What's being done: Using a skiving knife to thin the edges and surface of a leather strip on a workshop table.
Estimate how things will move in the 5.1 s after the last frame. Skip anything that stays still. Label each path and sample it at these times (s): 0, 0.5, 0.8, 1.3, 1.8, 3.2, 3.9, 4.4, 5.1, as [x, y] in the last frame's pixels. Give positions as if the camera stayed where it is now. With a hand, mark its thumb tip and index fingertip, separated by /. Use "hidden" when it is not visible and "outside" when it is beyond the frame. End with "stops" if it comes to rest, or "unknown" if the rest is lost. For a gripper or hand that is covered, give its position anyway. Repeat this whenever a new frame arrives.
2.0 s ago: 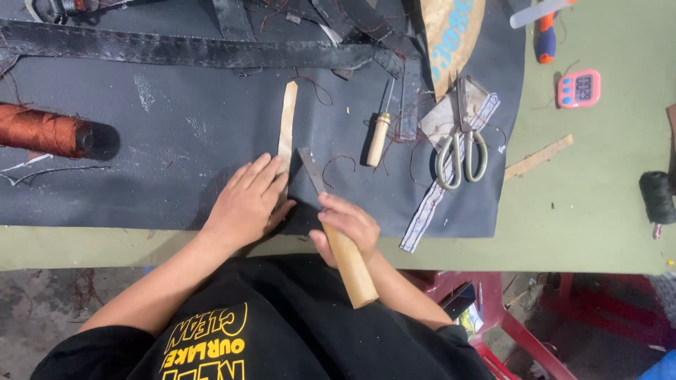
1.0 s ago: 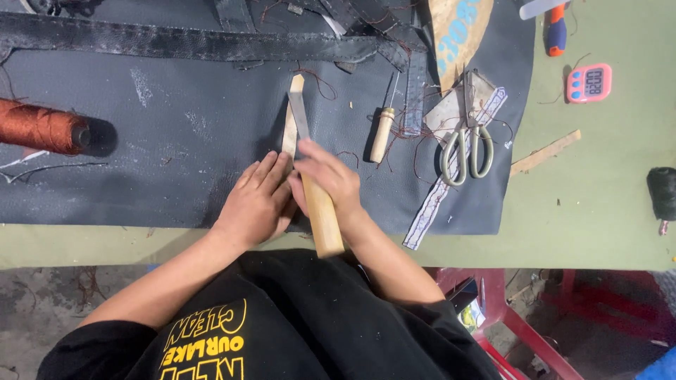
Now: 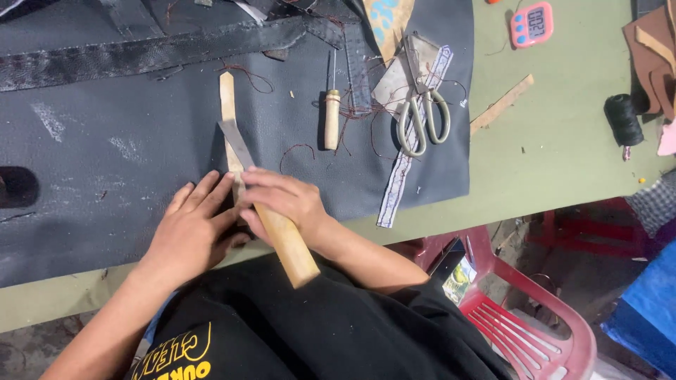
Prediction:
skiving knife with wooden handle: [265, 204] [274, 218] [260, 188] [281, 211] [281, 212] [257, 189] [250, 176] [250, 167] [262, 189]
left hand: [243, 238]/[244, 207] [250, 222]/[251, 198] [255, 219]/[255, 198] [266, 227]/[263, 196] [265, 227]/[262, 196] [266, 226]/[257, 199] [265, 227]/[257, 198] stops
right hand: [244, 213]/[240, 198] [252, 229]/[250, 212] [236, 199]/[233, 181] [255, 217]/[256, 199] [255, 218]/[256, 201] [235, 197]/[232, 182] [227, 184]/[225, 170] [227, 177]/[227, 161] [236, 198]/[237, 178]

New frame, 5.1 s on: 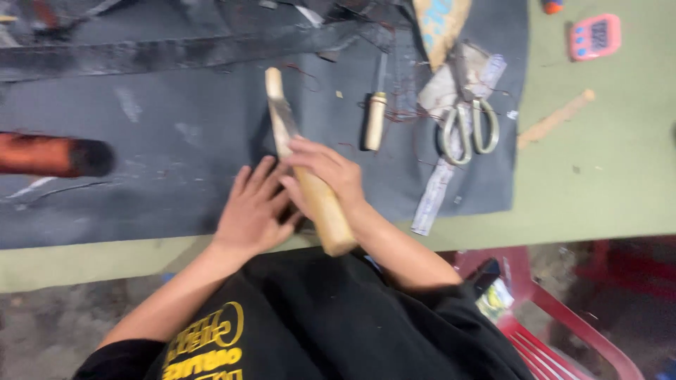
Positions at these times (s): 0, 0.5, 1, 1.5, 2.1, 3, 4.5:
skiving knife with wooden handle: [307, 177] [305, 173] [312, 180] [320, 209] [319, 222] [291, 181] [348, 171]
right hand: [284, 184]/[287, 165] [282, 179]/[283, 162] [288, 187]/[288, 169] [290, 208]/[292, 193] [291, 235]/[297, 216] [269, 196]/[271, 178] [337, 175]/[335, 161]

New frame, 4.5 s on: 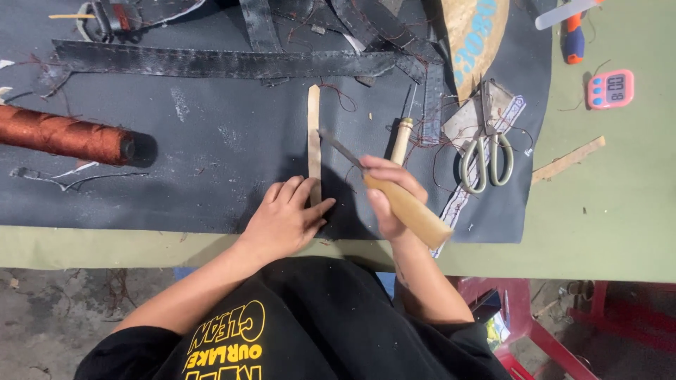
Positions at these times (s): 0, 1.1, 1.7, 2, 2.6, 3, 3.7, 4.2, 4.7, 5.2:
skiving knife with wooden handle: [380, 187] [375, 219] [347, 242] [341, 240] [357, 236] [356, 250] [350, 238] [351, 232] [357, 246] [364, 238]
pale leather strip with pointed tip: [315, 153] [313, 156] [299, 142] [304, 144] [303, 140] [305, 139] [305, 136] [304, 137] [281, 136] [317, 138]
left hand: [324, 219]/[330, 200] [299, 211]/[300, 196] [284, 193]/[286, 178] [283, 192]/[285, 183] [319, 207]/[316, 202] [321, 210]/[314, 207] [318, 209]/[313, 206] [318, 210]/[313, 205] [321, 205]/[311, 203] [318, 209]/[318, 198]
right hand: [370, 189]/[367, 176] [353, 224]/[357, 208] [322, 251]/[327, 235] [316, 252]/[321, 236] [333, 245]/[339, 229] [332, 260]/[337, 245] [329, 250]/[333, 237] [331, 241]/[334, 230] [337, 258]/[341, 245] [342, 248]/[347, 234]

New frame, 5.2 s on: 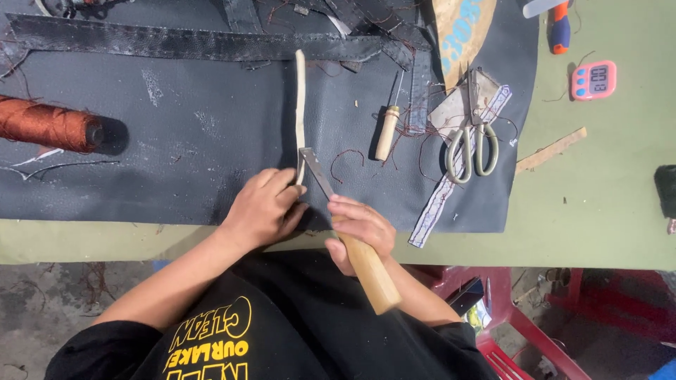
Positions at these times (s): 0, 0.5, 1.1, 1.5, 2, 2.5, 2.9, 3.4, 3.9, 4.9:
skiving knife with wooden handle: [346, 230] [331, 228] [332, 222] [334, 221] [328, 231] [307, 209] [305, 210] [313, 212] [313, 205] [304, 182]
pale leather strip with pointed tip: [300, 127] [286, 126] [283, 120] [279, 126] stops
left hand: [302, 200]/[301, 189] [299, 206]/[297, 182] [297, 204]/[285, 173] [298, 211]/[291, 179] [300, 215]/[290, 184] [294, 217]/[293, 185] stops
right hand: [324, 241]/[329, 226] [307, 237]/[313, 222] [310, 230]/[315, 214] [307, 225]/[313, 202] [302, 238]/[308, 216] [283, 214]/[286, 199] [283, 214]/[286, 199] [289, 212]/[294, 198] [288, 207]/[294, 191] [282, 190]/[285, 174]

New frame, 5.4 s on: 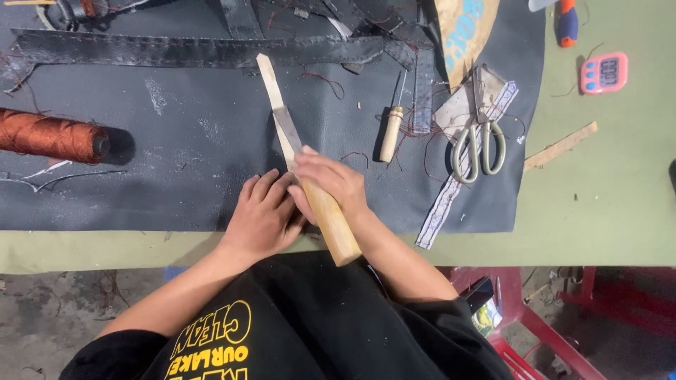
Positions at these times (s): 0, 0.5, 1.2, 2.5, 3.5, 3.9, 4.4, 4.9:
skiving knife with wooden handle: [313, 186] [340, 221] [321, 206] [310, 186] [318, 190] [355, 210] stops
pale leather strip with pointed tip: [282, 126] [282, 123] [283, 125] [283, 126] [280, 118] [290, 126] [297, 128] [306, 132]
left hand: [303, 214]/[298, 191] [305, 211]/[301, 186] [302, 214]/[300, 188] [303, 213]/[299, 190] [289, 202]/[294, 182] [282, 197]/[295, 197] [288, 195]/[292, 195] [277, 199]/[286, 182]
right hand: [291, 192]/[293, 174] [310, 218]/[315, 201] [296, 210]/[299, 191] [285, 188]/[284, 171] [300, 195]/[303, 176] [332, 210]/[337, 193] [334, 213]/[339, 199] [332, 217]/[338, 202]

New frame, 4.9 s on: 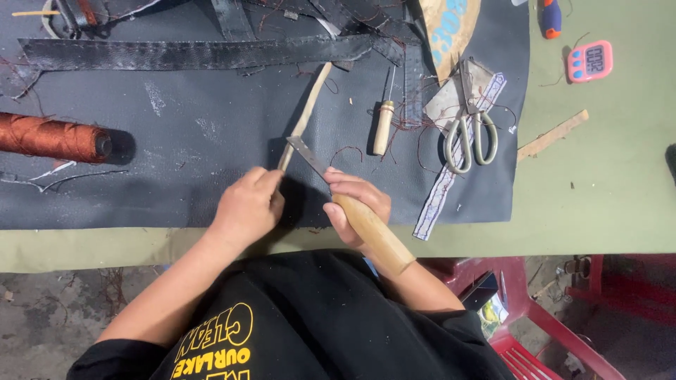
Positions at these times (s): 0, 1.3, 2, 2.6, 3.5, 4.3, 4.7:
skiving knife with wooden handle: [349, 204] [330, 212] [329, 204] [325, 158] [314, 150] stops
left hand: [273, 194]/[281, 177] [304, 203]/[304, 179] [304, 205]/[303, 182] [302, 202]/[304, 177] [300, 201]/[302, 179] stops
right hand: [323, 203]/[330, 190] [306, 214]/[311, 199] [307, 206]/[312, 192] [309, 164]/[311, 147] [582, 71]/[644, 69] [572, 76]/[597, 66] [571, 79]/[618, 72]

